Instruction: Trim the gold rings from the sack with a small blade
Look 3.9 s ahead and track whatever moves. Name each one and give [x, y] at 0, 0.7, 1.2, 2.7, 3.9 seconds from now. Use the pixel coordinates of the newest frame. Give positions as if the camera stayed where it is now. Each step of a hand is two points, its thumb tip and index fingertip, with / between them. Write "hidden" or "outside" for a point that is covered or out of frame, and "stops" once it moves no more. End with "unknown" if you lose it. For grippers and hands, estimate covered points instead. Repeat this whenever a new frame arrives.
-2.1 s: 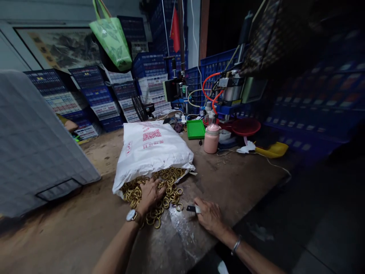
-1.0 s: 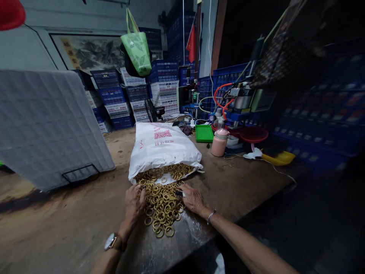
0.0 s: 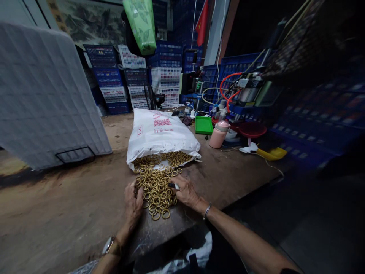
small blade with white-wrapped handle: [174, 186] [171, 184] [176, 174] [163, 186] [164, 183]
handful of gold rings: hidden hidden hidden [154, 193] [148, 199]
left hand: [140, 188]/[139, 180] [159, 216]/[160, 210] [157, 217]/[159, 211] [152, 189]/[153, 192] [148, 189]/[148, 191]
right hand: [175, 187]/[170, 183] [170, 187]/[168, 185] [170, 176]/[169, 177] [160, 189]/[158, 192] [159, 184]/[159, 188]

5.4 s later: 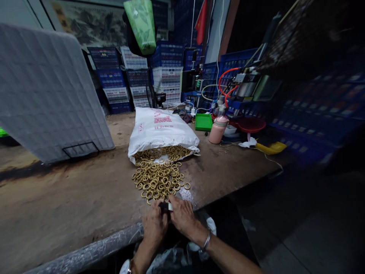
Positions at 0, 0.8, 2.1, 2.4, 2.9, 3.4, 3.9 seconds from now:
small blade with white-wrapped handle: [168, 206] [175, 202] [170, 211] [172, 213] [187, 184] [179, 199] [173, 205]
left hand: [163, 210]/[165, 203] [167, 210]/[169, 210] [167, 214]/[165, 218] [169, 218]/[169, 224] [170, 217]/[169, 217] [170, 215]/[168, 212] [167, 213]/[167, 217]
right hand: [174, 209]/[169, 203] [167, 201]/[168, 209] [175, 216]/[167, 214] [176, 214]/[171, 211] [188, 185]/[189, 182] [174, 202]/[173, 204] [165, 207]/[168, 211]

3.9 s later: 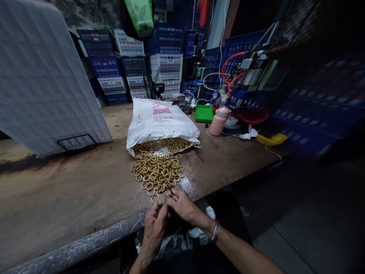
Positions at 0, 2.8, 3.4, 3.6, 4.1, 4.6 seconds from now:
small blade with white-wrapped handle: [174, 196] hidden [167, 196] [166, 197] [166, 197] [159, 205]
left hand: [168, 204]/[168, 207] [162, 205]/[158, 196] [159, 203]/[160, 207] [158, 202]/[158, 211] [153, 204]/[155, 211] [152, 203]/[153, 209]
right hand: [166, 199]/[169, 202] [159, 199]/[158, 201] [160, 197]/[162, 203] [159, 198]/[161, 205] [161, 197]/[160, 203] [167, 209]/[159, 205]

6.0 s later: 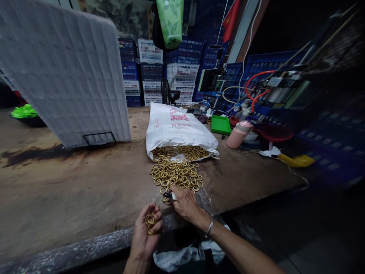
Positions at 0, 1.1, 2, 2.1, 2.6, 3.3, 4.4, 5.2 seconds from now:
small blade with white-wrapped handle: [171, 196] [176, 202] [172, 212] [172, 214] [167, 207] [173, 197] [178, 198] [172, 201]
handful of gold rings: [150, 221] [158, 215] [158, 228] [158, 229] [158, 237] [154, 222] hidden [166, 233]
left hand: [150, 205]/[154, 206] [168, 209]/[165, 213] [170, 211]/[167, 216] [170, 213]/[167, 217] [159, 217]/[162, 222] [156, 207]/[155, 209] [171, 208]/[171, 214] [169, 215]/[169, 220]
right hand: [176, 199]/[170, 194] [168, 201]/[170, 207] [180, 218]/[171, 213] [179, 219]/[169, 213] [175, 213]/[169, 202] [173, 202]/[172, 202] [173, 200]/[174, 208] [181, 207]/[176, 201]

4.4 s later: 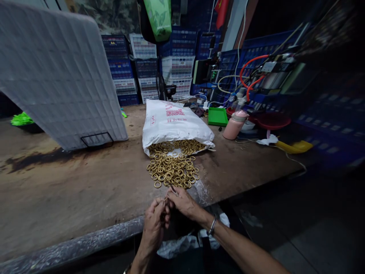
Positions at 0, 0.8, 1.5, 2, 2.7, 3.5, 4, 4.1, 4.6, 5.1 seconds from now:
small blade with white-wrapped handle: [173, 191] [169, 194] [154, 191] [167, 191] [176, 200] [175, 210] [173, 202] [170, 201] [167, 198] [181, 184]
handful of gold rings: hidden [160, 223] [141, 220] hidden hidden hidden [178, 244] [174, 247] hidden hidden
left hand: [165, 200]/[166, 206] [163, 207]/[163, 212] [143, 204]/[143, 206] [156, 199]/[158, 199] [170, 206]/[171, 215] [172, 209]/[171, 214] [181, 229]/[180, 239] [179, 228]/[178, 235] [176, 221]/[174, 221] [175, 222]/[175, 220]
right hand: [168, 193]/[170, 201] [178, 199]/[172, 194] [162, 190]/[159, 187] [163, 199]/[163, 201] [170, 202]/[172, 209] [181, 213]/[175, 209] [183, 207]/[176, 198] [180, 204]/[173, 195] [177, 196]/[171, 195] [176, 188]/[178, 193]

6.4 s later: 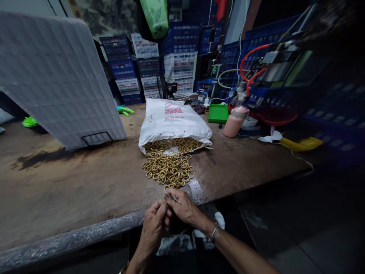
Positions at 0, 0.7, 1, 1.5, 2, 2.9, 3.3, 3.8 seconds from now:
small blade with white-wrapped handle: [173, 197] [177, 192] [171, 204] [166, 197] [165, 194] [156, 194] [159, 193] [168, 194]
gold ring: [166, 200] [170, 202] [166, 205] [160, 209] [150, 213] [141, 216] hidden hidden
gold ring: [168, 190] [168, 190] [168, 190] [168, 190] [168, 190] [162, 187] [163, 187] [156, 195]
left hand: [166, 202]/[169, 213] [170, 203]/[171, 209] [169, 203]/[170, 210] [160, 205]/[163, 208] [150, 201]/[150, 204] [142, 198]/[144, 200] [145, 196]/[147, 199] [160, 198]/[160, 201]
right hand: [165, 195]/[170, 203] [171, 191]/[171, 203] [178, 210]/[170, 205] [174, 201]/[168, 192] [174, 195]/[169, 191] [165, 193]/[162, 185] [167, 197]/[163, 187] [160, 195]/[162, 196]

